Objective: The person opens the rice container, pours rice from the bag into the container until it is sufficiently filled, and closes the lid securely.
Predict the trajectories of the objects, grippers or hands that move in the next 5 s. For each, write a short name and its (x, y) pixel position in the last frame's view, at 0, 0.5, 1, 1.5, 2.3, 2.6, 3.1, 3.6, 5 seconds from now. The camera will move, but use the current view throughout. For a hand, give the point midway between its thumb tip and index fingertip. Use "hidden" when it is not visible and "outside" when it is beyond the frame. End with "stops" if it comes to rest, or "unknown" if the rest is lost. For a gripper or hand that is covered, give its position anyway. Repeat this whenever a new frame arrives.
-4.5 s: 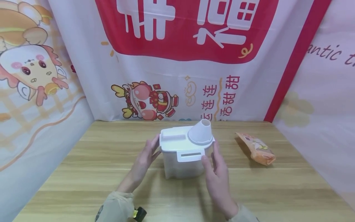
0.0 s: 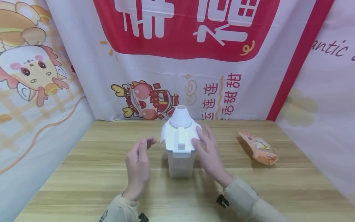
left hand: (147, 138) (158, 137) unknown

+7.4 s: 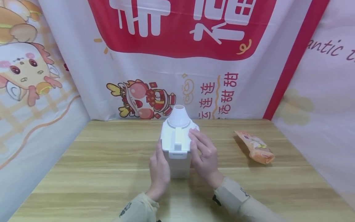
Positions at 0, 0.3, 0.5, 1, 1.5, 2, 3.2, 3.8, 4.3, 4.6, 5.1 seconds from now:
left hand: (157, 139) (158, 138) (159, 138) (160, 136) (162, 135) (172, 140) (178, 142) (178, 142) unknown

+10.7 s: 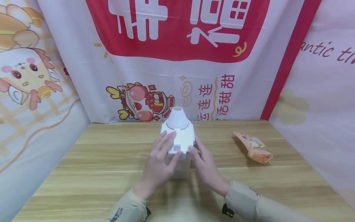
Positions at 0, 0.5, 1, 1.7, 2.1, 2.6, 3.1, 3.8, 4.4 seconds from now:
left hand: (177, 142) (174, 143) (169, 142) (168, 142) (168, 141) (167, 142) (168, 141) (169, 136) unknown
right hand: (188, 138) (187, 136) (184, 141) (182, 142) (182, 141) (182, 142) (183, 140) (184, 136) unknown

